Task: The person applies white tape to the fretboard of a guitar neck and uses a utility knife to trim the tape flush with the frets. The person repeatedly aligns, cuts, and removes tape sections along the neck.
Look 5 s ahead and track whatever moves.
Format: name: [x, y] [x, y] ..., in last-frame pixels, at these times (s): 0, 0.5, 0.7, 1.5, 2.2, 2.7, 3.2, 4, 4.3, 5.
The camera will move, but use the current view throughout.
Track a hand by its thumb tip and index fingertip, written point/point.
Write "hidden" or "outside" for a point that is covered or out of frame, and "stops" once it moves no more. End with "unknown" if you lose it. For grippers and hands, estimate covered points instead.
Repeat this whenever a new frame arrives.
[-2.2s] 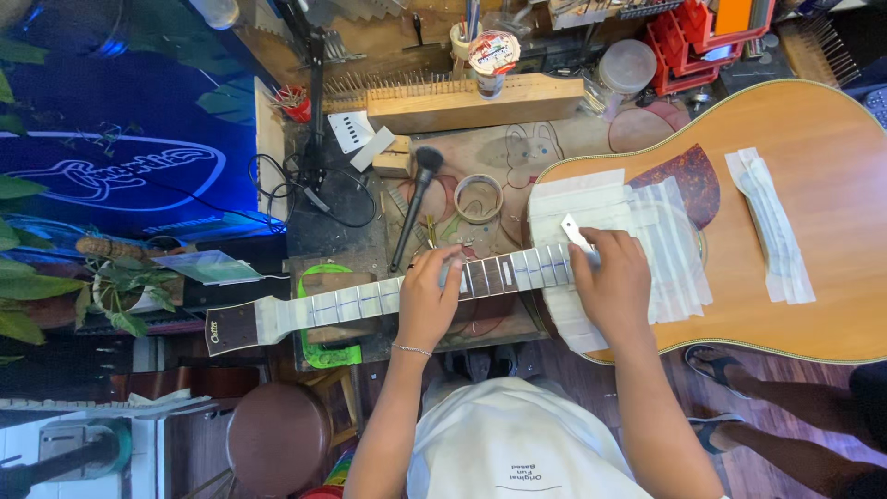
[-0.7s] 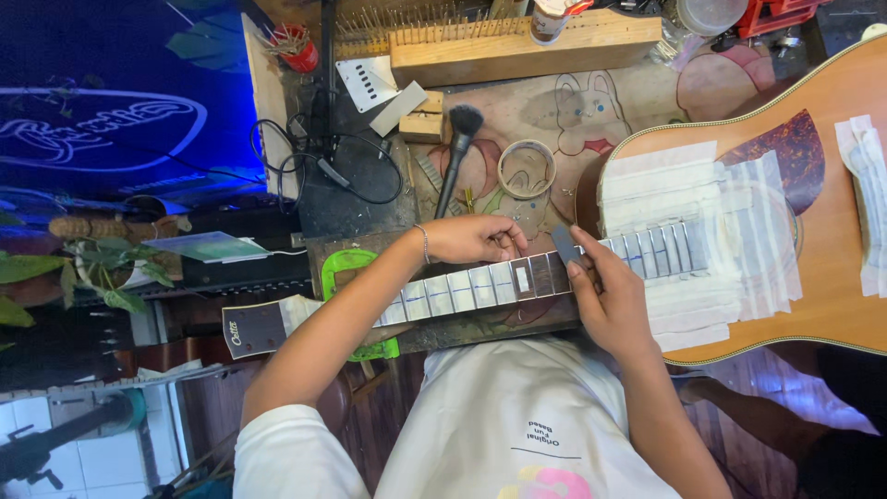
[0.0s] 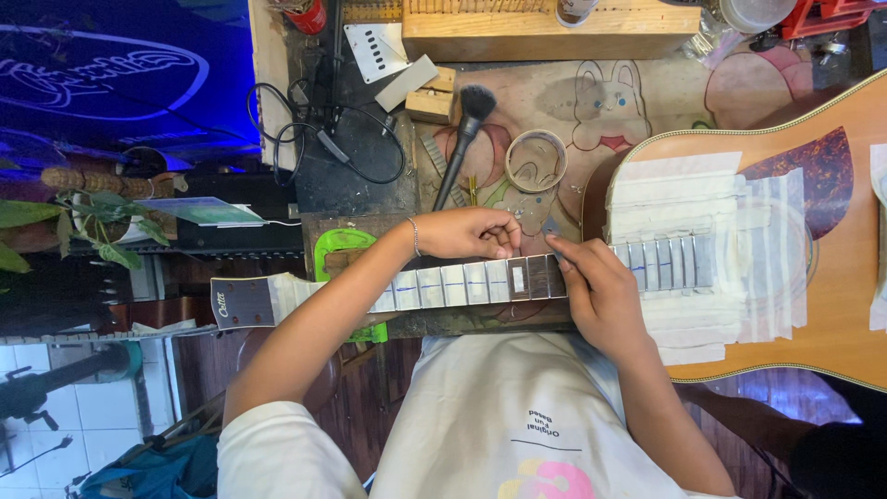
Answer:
flat metal utility blade: [553, 231] [543, 229] [541, 226] [546, 232] [543, 232] [545, 232] [547, 233] [541, 238] [519, 241] [500, 270]
short strip of white masking tape: [498, 280] [498, 280] [498, 280] [498, 280] [498, 280] [495, 280] [495, 281] [494, 283] [494, 283] [494, 300]
left hand: [504, 254]/[515, 249] [504, 254]/[511, 254] [501, 256]/[518, 249] [499, 256]/[511, 246] [498, 255]/[505, 237] [498, 261]/[499, 242] [494, 261]/[493, 253] [498, 268]/[490, 260] [497, 273]/[482, 278] [501, 308]/[487, 321]
right hand: [568, 259]/[547, 240] [557, 256]/[538, 239] [557, 256]/[537, 239] [561, 261]/[540, 244] [560, 261]/[541, 242] [564, 260]/[542, 243] [563, 264]/[543, 245] [560, 268]/[538, 252] [534, 280]/[512, 265] [507, 300]/[505, 294]

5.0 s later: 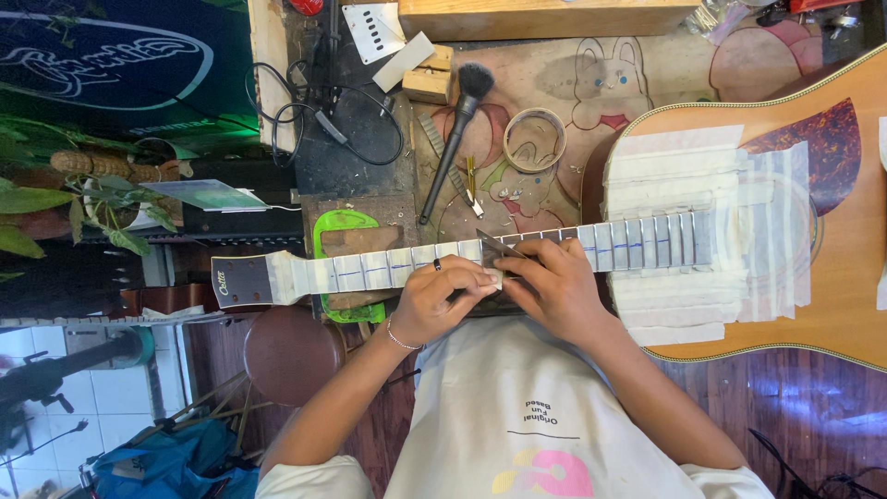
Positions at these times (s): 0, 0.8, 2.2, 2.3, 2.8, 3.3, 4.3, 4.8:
flat metal utility blade: [496, 245] [494, 279] [605, 232] [618, 230] [630, 211] [644, 213] stops
short strip of white masking tape: [492, 279] [498, 299] [594, 243] [591, 249] [582, 245] [582, 241] [576, 242] [576, 245]
left hand: [495, 280]/[480, 293] [504, 317]/[492, 330] [587, 232]/[572, 219] [588, 235]/[575, 222] [579, 223]/[571, 204] [577, 222]/[570, 206] [569, 230]/[569, 209] [570, 223]/[564, 207]
right hand: [502, 275]/[500, 269] [503, 295]/[500, 293] [597, 267]/[605, 254] [603, 265]/[611, 251] [629, 243]/[624, 229] [598, 261]/[604, 238] [582, 272]/[578, 272] [581, 273]/[578, 272]

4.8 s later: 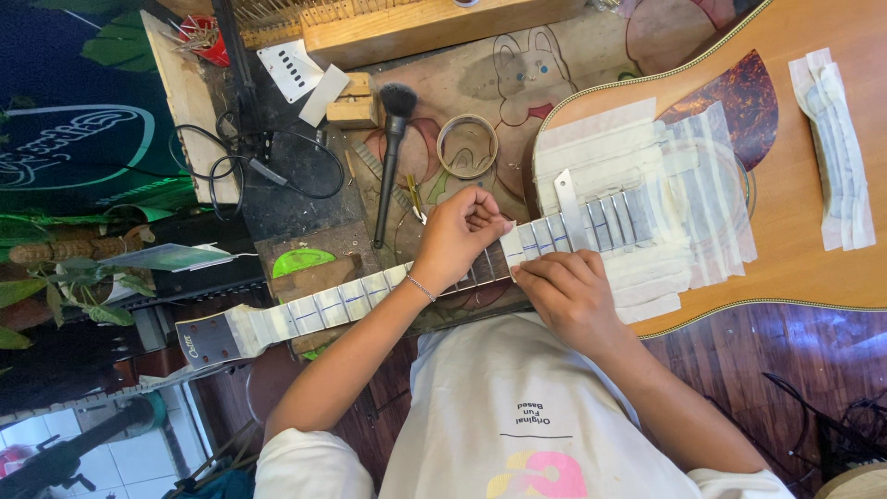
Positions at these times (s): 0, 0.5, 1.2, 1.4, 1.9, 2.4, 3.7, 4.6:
right hand: [518, 274]/[516, 274] [517, 278]/[514, 278] [521, 278]/[521, 277] [521, 278]/[519, 275] [520, 279]/[517, 280] [520, 280]/[518, 279] [506, 239]/[517, 228] [516, 274]/[514, 214]

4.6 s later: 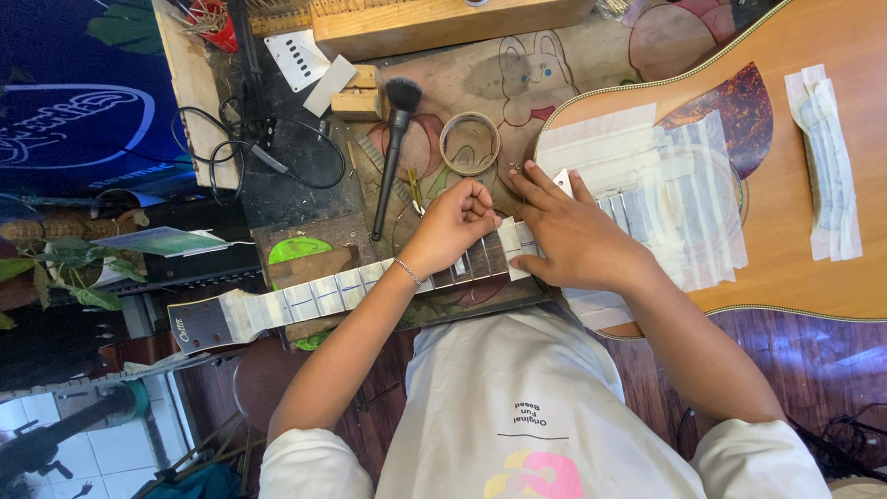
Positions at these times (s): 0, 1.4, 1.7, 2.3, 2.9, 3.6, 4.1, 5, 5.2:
flat metal utility blade: [563, 184] [566, 191] [562, 178] [554, 179] [551, 180] [542, 212] [523, 213] [510, 211] [511, 210]
left hand: [495, 223]/[491, 204] [512, 230]/[514, 223] [527, 263]/[516, 218] [526, 267]/[520, 213] [510, 226]/[507, 234] [507, 231]/[498, 228] [501, 223]/[498, 227] [496, 216]/[497, 225] [497, 217]/[498, 224]
right hand: [515, 269]/[516, 210] [562, 210]/[578, 203] [559, 206]/[571, 206] [552, 199]/[553, 190] [551, 202]/[552, 190] [543, 254]/[545, 218] [529, 263]/[524, 235] stops

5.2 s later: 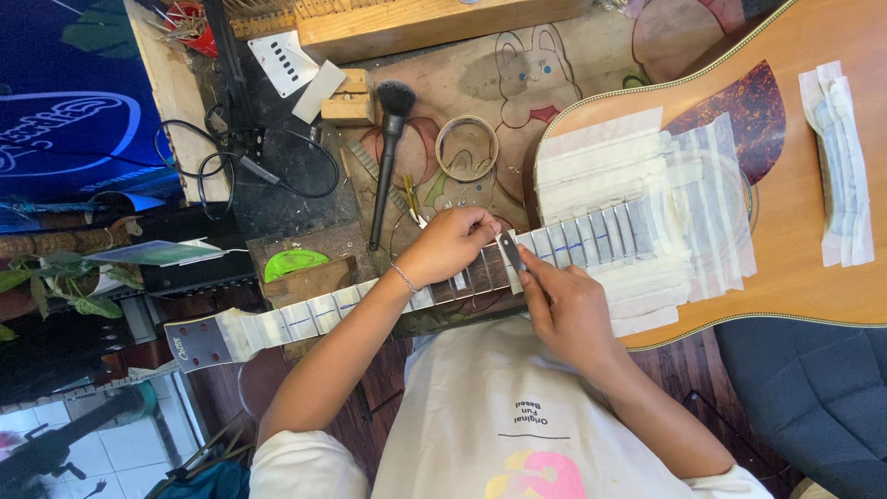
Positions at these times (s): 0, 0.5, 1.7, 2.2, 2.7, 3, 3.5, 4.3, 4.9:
flat metal utility blade: [511, 254] [511, 254] [524, 280] [528, 291] [529, 294] [527, 292] [528, 305] [537, 236] [545, 233]
left hand: [496, 230]/[498, 236] [497, 228]/[499, 235] [498, 229]/[500, 236] [500, 229]/[501, 235] [499, 230]/[500, 236] [496, 229]/[500, 236] [497, 231]/[500, 238] [520, 293]/[514, 289] [518, 288]/[509, 279]
right hand: [527, 276]/[520, 250] [529, 275]/[519, 253] [544, 305]/[532, 283] [549, 316]/[536, 292] [550, 318]/[538, 295] [547, 317]/[533, 295] [547, 326]/[534, 303] [551, 256]/[553, 231] [535, 292]/[530, 286]

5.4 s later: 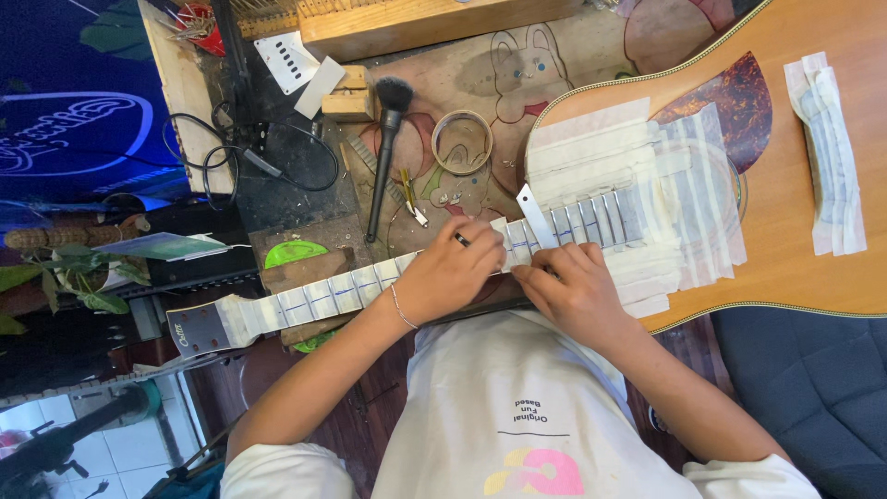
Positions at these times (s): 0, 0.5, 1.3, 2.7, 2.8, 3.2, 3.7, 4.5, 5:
flat metal utility blade: [535, 216] [534, 218] [536, 220] [535, 221] [534, 221] [535, 218] [526, 219] [510, 244] [506, 243]
left hand: [499, 261]/[495, 259] [505, 275]/[499, 274] [501, 273]/[499, 268] [503, 273]/[497, 269] [501, 268]/[492, 263] [500, 257]/[491, 253] [493, 247]/[487, 246] [482, 222]/[481, 227] [483, 221]/[482, 227]
right hand: [520, 273]/[519, 271] [516, 276]/[517, 271] [519, 276]/[520, 273] [519, 279]/[520, 276] [519, 280]/[520, 277] [534, 267]/[534, 255] [541, 246]/[552, 228] [522, 269]/[518, 245] [519, 267]/[515, 244]

